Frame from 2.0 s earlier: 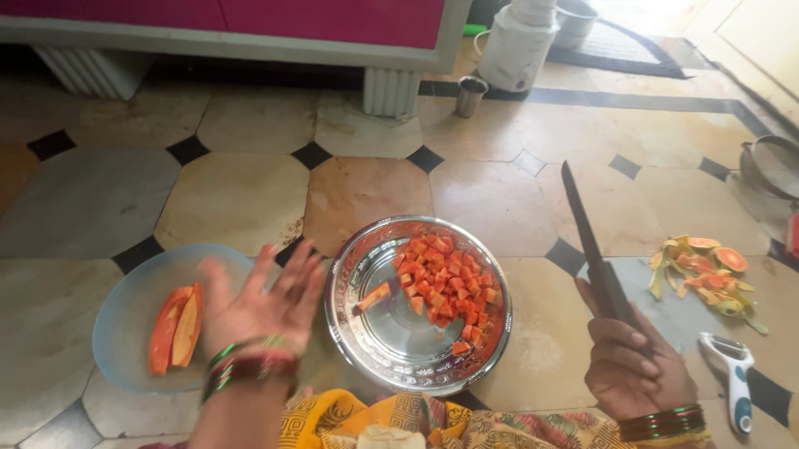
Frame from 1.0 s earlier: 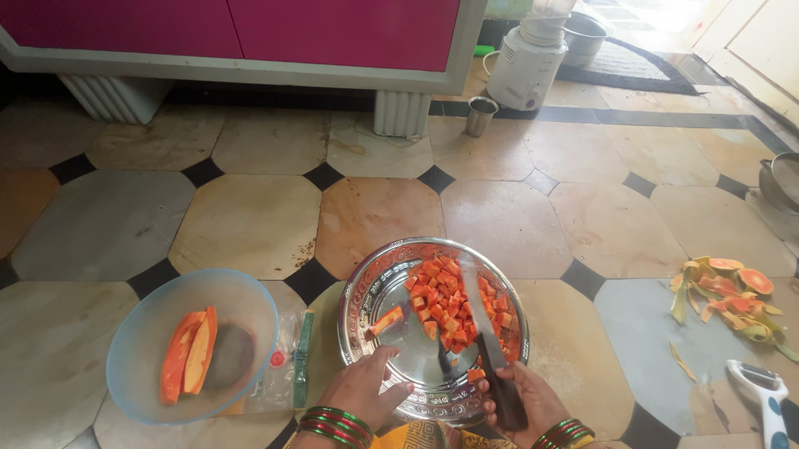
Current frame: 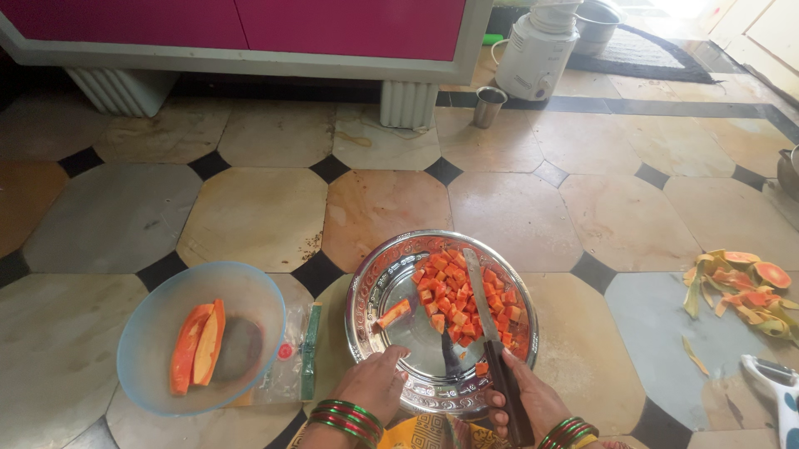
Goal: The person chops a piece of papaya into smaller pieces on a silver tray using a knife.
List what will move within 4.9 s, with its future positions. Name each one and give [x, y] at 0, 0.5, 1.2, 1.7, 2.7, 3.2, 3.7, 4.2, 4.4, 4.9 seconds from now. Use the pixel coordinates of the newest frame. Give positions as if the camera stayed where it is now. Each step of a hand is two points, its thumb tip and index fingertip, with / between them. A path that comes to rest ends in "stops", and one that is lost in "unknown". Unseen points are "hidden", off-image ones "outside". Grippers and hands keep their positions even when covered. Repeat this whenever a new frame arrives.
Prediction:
black-handled knife: [491, 337] [482, 342] [461, 349] [456, 359] stops
left hand: [404, 374]/[403, 352] [410, 350]/[403, 318] [381, 325]/[377, 319] [387, 319]/[383, 314] [383, 320]/[386, 314] stops
right hand: [506, 349]/[496, 376] [497, 353]/[488, 384] [482, 387]/[496, 375] [477, 397]/[485, 366] [475, 404]/[478, 363] stops

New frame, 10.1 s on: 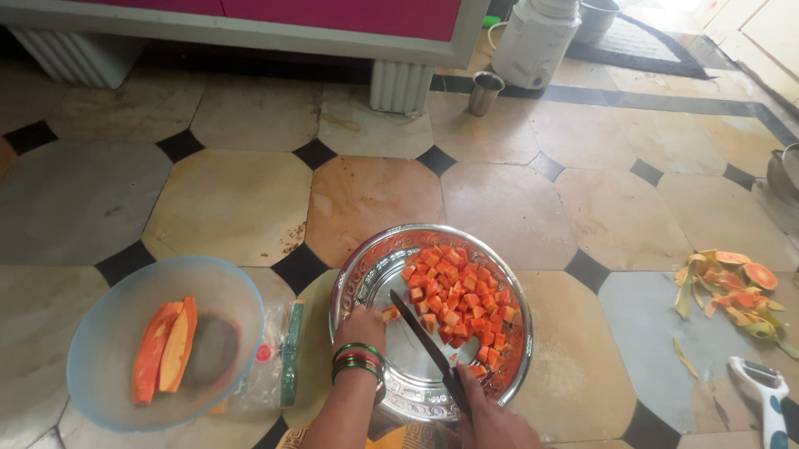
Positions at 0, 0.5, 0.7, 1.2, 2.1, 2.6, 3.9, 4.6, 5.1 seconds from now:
black-handled knife: [439, 359] [445, 365] [443, 367] [428, 371] [431, 358] [431, 368] [443, 393] [441, 359] [442, 358]
right hand: [463, 420]/[465, 362] [470, 427]/[473, 364] [466, 429]/[464, 366] [444, 434]/[444, 378] [450, 424]/[457, 368] [450, 431]/[444, 382] outside/[474, 404] [469, 426]/[463, 363] [467, 424]/[461, 358]

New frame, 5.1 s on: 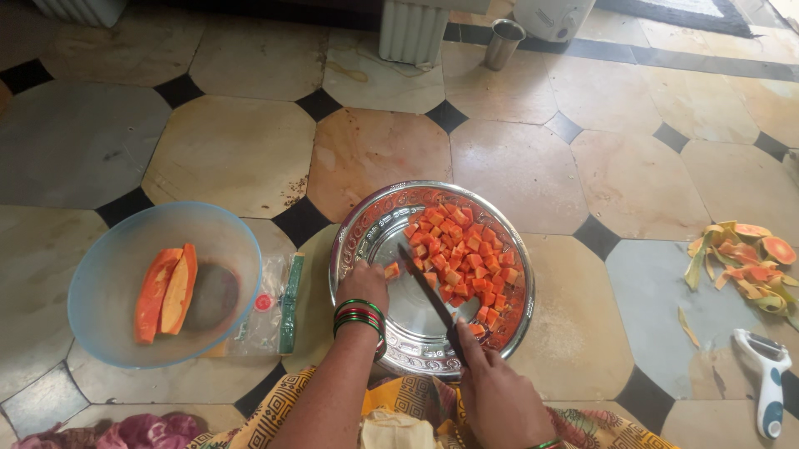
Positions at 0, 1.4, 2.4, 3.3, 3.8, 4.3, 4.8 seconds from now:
black-handled knife: [443, 313] [418, 336] [448, 309] [461, 289] [463, 288] [458, 290] [453, 291]
long papaya slice: [152, 294] [152, 294] [152, 294] [152, 294] [152, 294] [168, 269] [162, 276]
left hand: [373, 277]/[375, 276] [372, 278]/[374, 279] [374, 264]/[367, 235] [121, 279]/[116, 267] [185, 307]/[135, 285] [178, 298]/[134, 279] [170, 297]/[128, 292]
right hand: [464, 376]/[462, 314] [450, 414]/[433, 346] [481, 366]/[472, 307] [488, 337]/[490, 295] [484, 333]/[488, 295] [481, 335]/[485, 296] [478, 335]/[479, 298]

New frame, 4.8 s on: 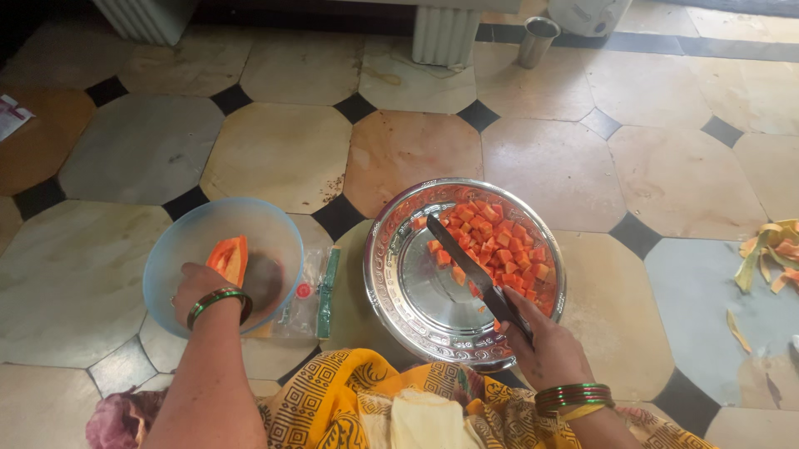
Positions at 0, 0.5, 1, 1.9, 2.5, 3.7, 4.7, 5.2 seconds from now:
black-handled knife: [482, 281] [481, 282] [501, 260] [479, 273] [516, 277] [480, 269] [472, 298] [473, 299]
long papaya slice: [220, 258] [220, 258] [259, 202] [410, 268] [404, 261] [397, 260] [414, 246] [412, 251]
left hand: [228, 282]/[194, 276] [227, 262]/[219, 273] [275, 223]/[274, 204] [407, 257]/[385, 249] [398, 269]/[390, 255] [395, 268]/[385, 251] [417, 293]/[404, 271] [406, 275]/[404, 267]
right hand: [506, 324]/[508, 288] [504, 326]/[507, 288] [513, 309]/[509, 291] [496, 321]/[502, 298] [540, 323]/[524, 277] [505, 321]/[510, 309] [494, 344]/[499, 304] [496, 343]/[501, 309]

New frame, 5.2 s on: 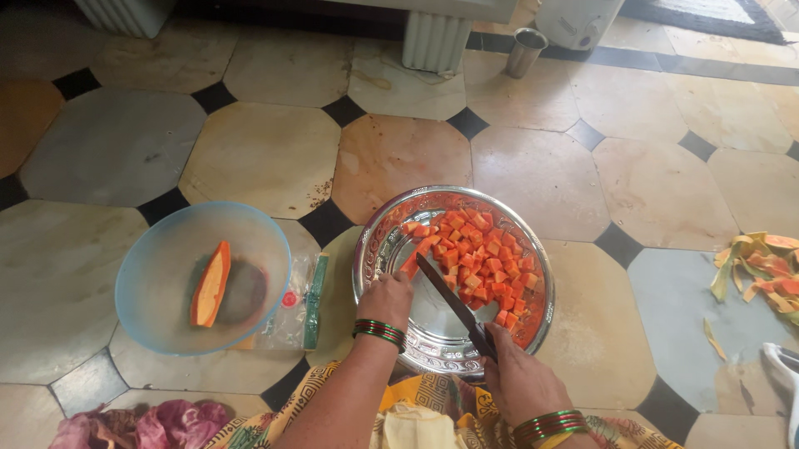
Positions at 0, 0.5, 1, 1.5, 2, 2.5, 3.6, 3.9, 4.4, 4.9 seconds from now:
left hand: [395, 289]/[392, 280] [379, 270]/[379, 264] [383, 275]/[381, 269] [382, 276]/[376, 269] [383, 278]/[377, 275] [392, 286]/[385, 265] [385, 271]/[379, 260] [386, 273]/[379, 260] [382, 274]/[381, 265] [379, 276]/[380, 266]
right hand: [488, 361]/[493, 325] [490, 356]/[495, 318] [485, 354]/[488, 309] [483, 355]/[485, 308] [485, 352]/[491, 306] [490, 352]/[496, 309] [477, 362]/[484, 315] [475, 364]/[478, 315] [466, 370]/[468, 324] [475, 365]/[483, 322]

